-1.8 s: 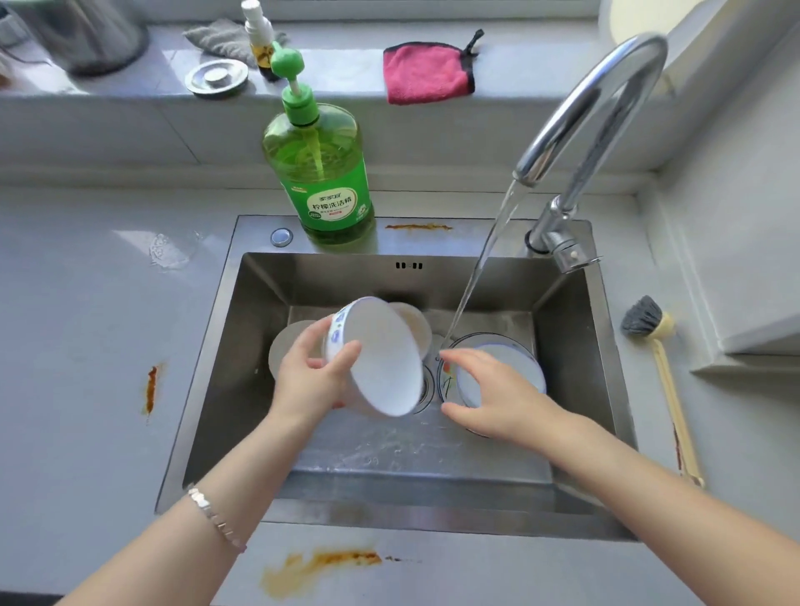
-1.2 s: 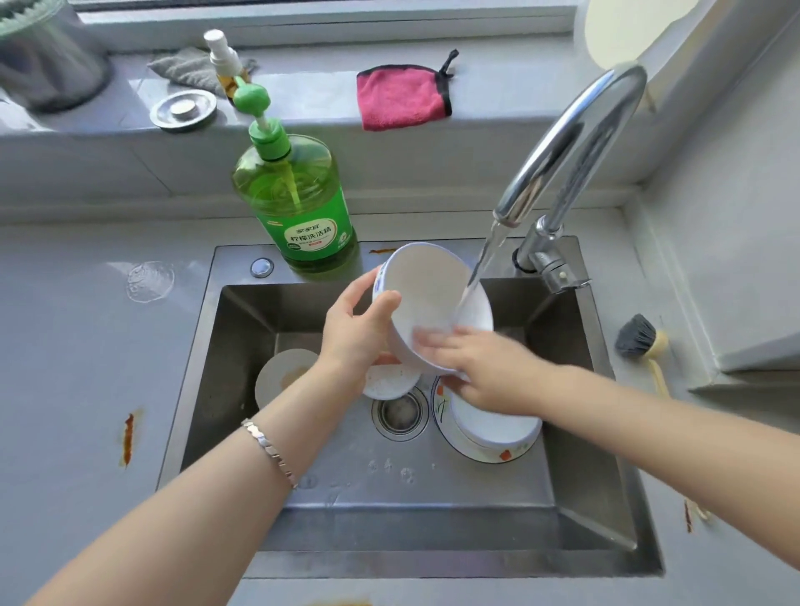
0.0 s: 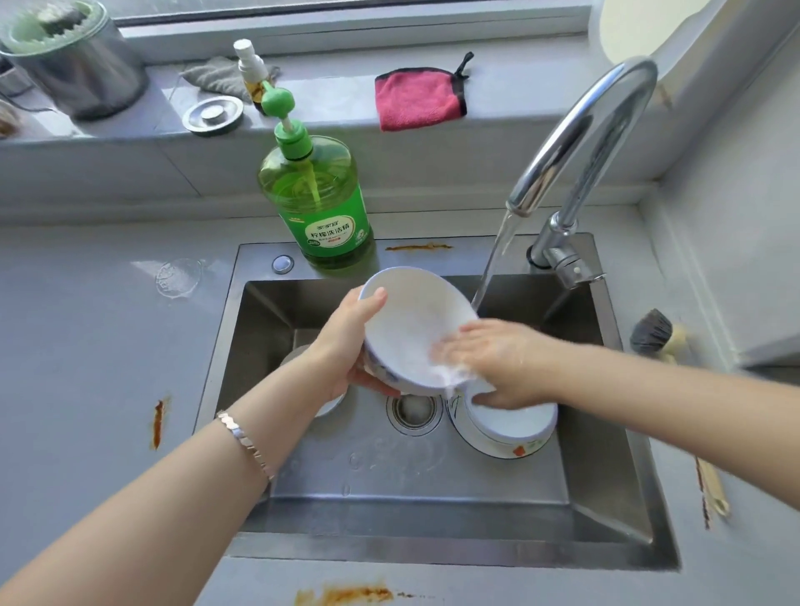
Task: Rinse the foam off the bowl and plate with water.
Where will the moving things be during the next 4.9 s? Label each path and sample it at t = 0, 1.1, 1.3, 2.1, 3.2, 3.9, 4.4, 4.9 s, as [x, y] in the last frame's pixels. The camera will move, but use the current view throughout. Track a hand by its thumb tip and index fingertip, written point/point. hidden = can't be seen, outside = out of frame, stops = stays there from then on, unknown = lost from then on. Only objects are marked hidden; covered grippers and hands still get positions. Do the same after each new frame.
white bowl with blue flower pattern: [418, 330] [497, 313] [504, 316] [490, 287] [486, 321] [448, 393] [536, 391] [510, 392]
left hand: [387, 291]/[396, 293] [466, 268]/[454, 245] [494, 267]/[492, 246] [485, 293]/[437, 263] [422, 282]/[446, 291] [341, 435]/[347, 439] [377, 443]/[381, 446] [385, 436]/[392, 439]
right hand: [478, 406]/[434, 358] [508, 298]/[500, 301] [502, 292]/[492, 299] [519, 279]/[508, 279] [543, 342]/[501, 316] [460, 444]/[448, 366] [563, 394]/[579, 374] [554, 402]/[545, 389]

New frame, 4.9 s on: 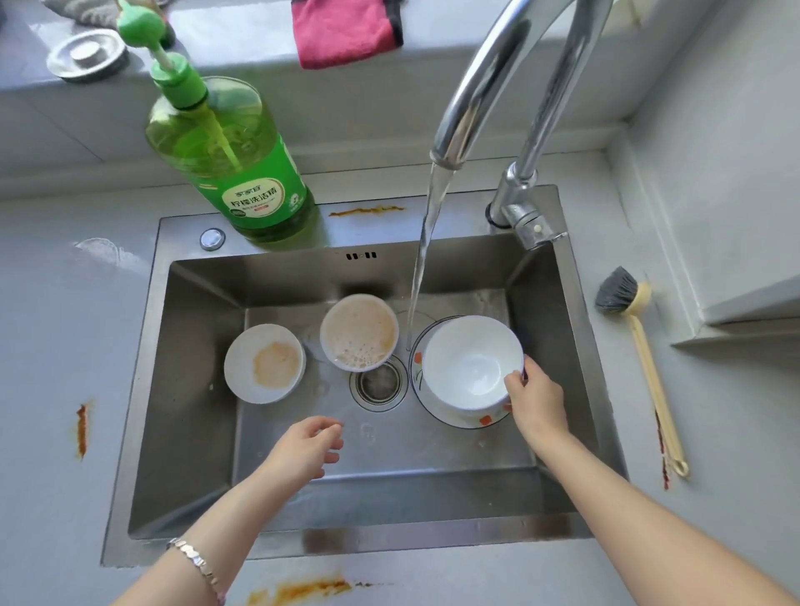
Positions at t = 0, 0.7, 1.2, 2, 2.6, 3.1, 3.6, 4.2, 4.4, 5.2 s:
white bowl with blue flower pattern: [359, 332] [359, 332] [356, 333] [303, 421] [221, 414] [243, 379] [389, 278] [369, 278] [366, 282] [291, 298]
left hand: [336, 423]/[345, 425] [297, 419]/[305, 421] [273, 402]/[280, 398] [277, 446]/[269, 408] [202, 415]/[170, 365] [242, 380]/[213, 322] [345, 276]/[341, 233] [332, 274]/[327, 247] [345, 293]/[310, 265] [289, 280]/[277, 225]
right hand: [516, 371]/[508, 358] [390, 389]/[398, 376] [367, 367]/[386, 345] [363, 437]/[350, 385] [426, 432]/[409, 409] [459, 416]/[440, 389] [437, 368]/[374, 331] [433, 319]/[422, 332] [398, 353]/[360, 354] [461, 378]/[429, 352]

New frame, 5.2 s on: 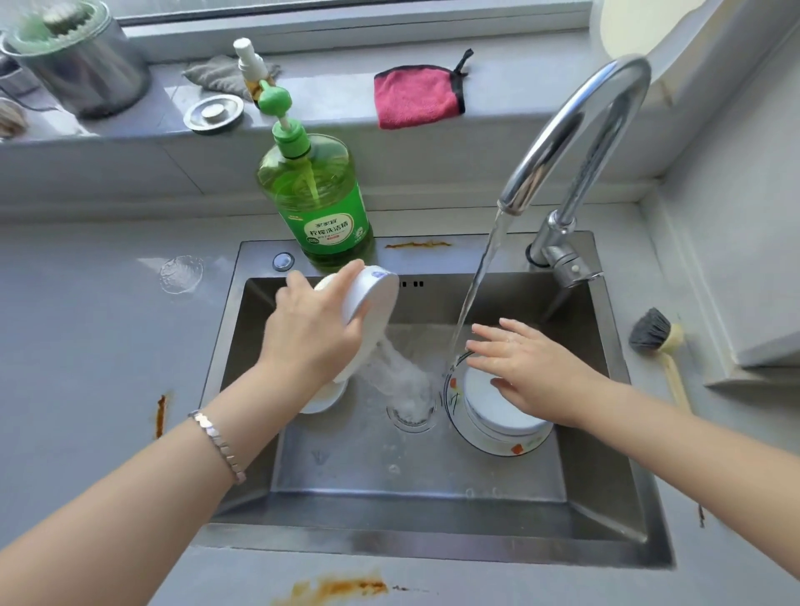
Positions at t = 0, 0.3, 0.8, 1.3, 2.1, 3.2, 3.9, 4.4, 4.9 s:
white bowl with blue flower pattern: [360, 312] [356, 346] [451, 327] [434, 319] [485, 296] [468, 291] [476, 291] [489, 365] [440, 428]
left hand: [364, 296]/[357, 251] [343, 314]/[341, 277] [424, 280]/[433, 283] [399, 272]/[406, 284] [488, 320]/[490, 280] [414, 273]/[460, 288] [422, 259]/[443, 260] [341, 385]/[346, 384] [289, 445]/[294, 444]
right hand: [501, 398]/[473, 371] [490, 406]/[462, 370] [509, 336]/[461, 326] [442, 404]/[428, 364] [497, 292]/[487, 302] [482, 306]/[497, 330] [524, 328]/[507, 286] [499, 361]/[513, 314] [438, 427]/[448, 381]

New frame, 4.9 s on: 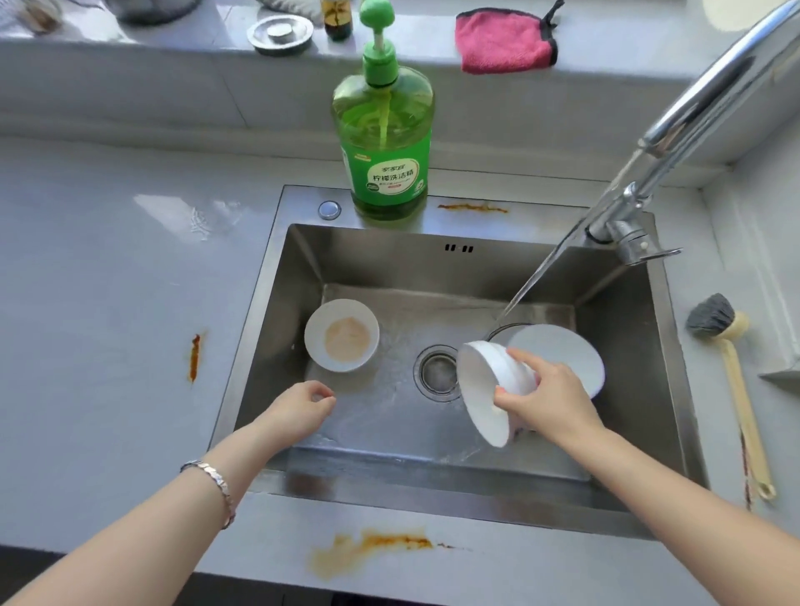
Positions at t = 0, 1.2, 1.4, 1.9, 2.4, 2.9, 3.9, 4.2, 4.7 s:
white bowl with blue flower pattern: [496, 391] [414, 424] stops
white ceramic bowl: [341, 335] [335, 329] [337, 329] [370, 291] [412, 261] [547, 244] [480, 246] [442, 215] [546, 281]
left hand: [332, 396]/[335, 397] [319, 385]/[323, 381] [322, 375]/[319, 366] [348, 304]/[350, 300] [402, 290]/[374, 227] [488, 229]/[469, 217] [450, 231]/[428, 189] [422, 249]/[412, 188] [492, 254]/[491, 248]
right hand: [494, 391]/[502, 347] [363, 345]/[376, 341] [370, 352]/[369, 341] [411, 326]/[408, 318] [524, 355]/[505, 342] [530, 345]/[473, 314] [523, 356]/[488, 310] [552, 336]/[522, 291] [549, 341]/[513, 337]

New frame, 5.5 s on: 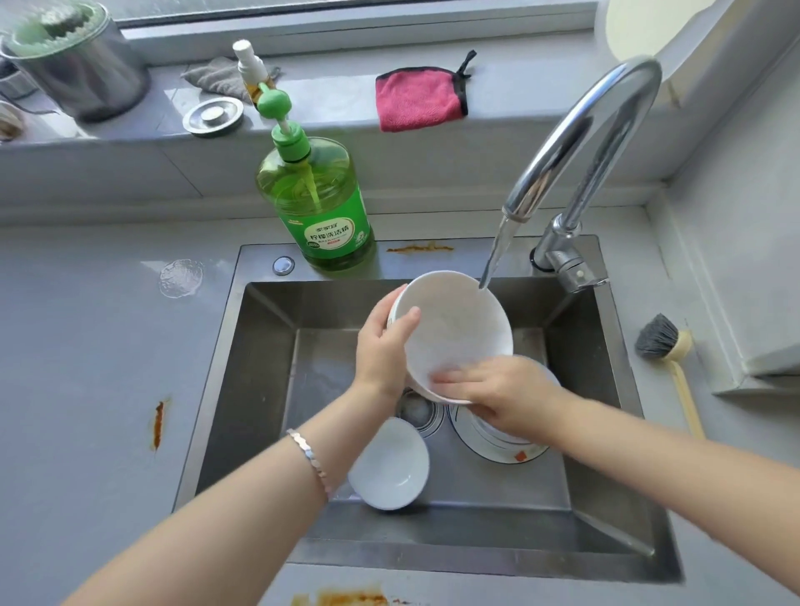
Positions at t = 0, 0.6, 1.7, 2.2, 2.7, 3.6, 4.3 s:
white ceramic bowl: [450, 336] [433, 332] [493, 307] [494, 316] [496, 293] [482, 318] [479, 325]
left hand: [424, 307]/[415, 287] [410, 275]/[418, 281] [483, 320]/[484, 281] [475, 257]/[477, 241] [456, 293]/[433, 267] [443, 282]/[445, 286] [405, 332]/[414, 333]
right hand: [467, 399]/[437, 396] [494, 392]/[435, 346] [511, 293]/[492, 301] [505, 298]/[490, 310] [542, 274]/[516, 268] [494, 368]/[516, 311] [518, 342]/[504, 326]

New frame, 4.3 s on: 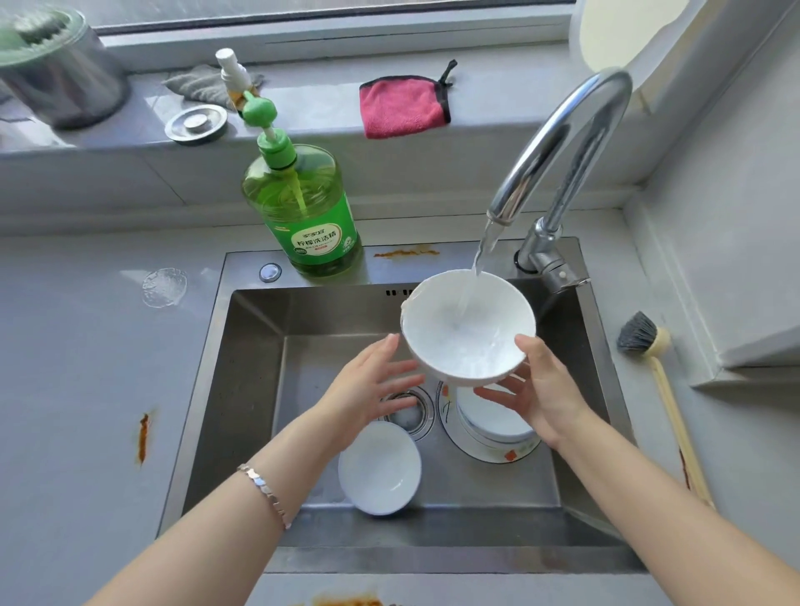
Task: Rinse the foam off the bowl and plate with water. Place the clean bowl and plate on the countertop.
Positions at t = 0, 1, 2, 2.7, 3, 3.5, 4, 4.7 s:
white bowl with blue flower pattern: [380, 467] [380, 467] [380, 467] [380, 467] [382, 472] [371, 463] [289, 288] [255, 285]
white ceramic bowl: [468, 326] [388, 378] [347, 437] [378, 461] [381, 467] [370, 461] [306, 341] [299, 368]
left hand: [395, 335]/[403, 336] [388, 350]/[356, 318] [314, 413]/[314, 399] [344, 459]/[356, 431] [346, 463]/[351, 430] [328, 467]/[351, 422] [253, 361]/[212, 283] [217, 378]/[109, 291]
right hand: [505, 342]/[491, 327] [525, 334]/[551, 293] [383, 449]/[386, 433] [415, 455]/[408, 423] [418, 461]/[414, 428] [410, 461]/[399, 423] [379, 324]/[396, 254] [422, 320]/[427, 239]

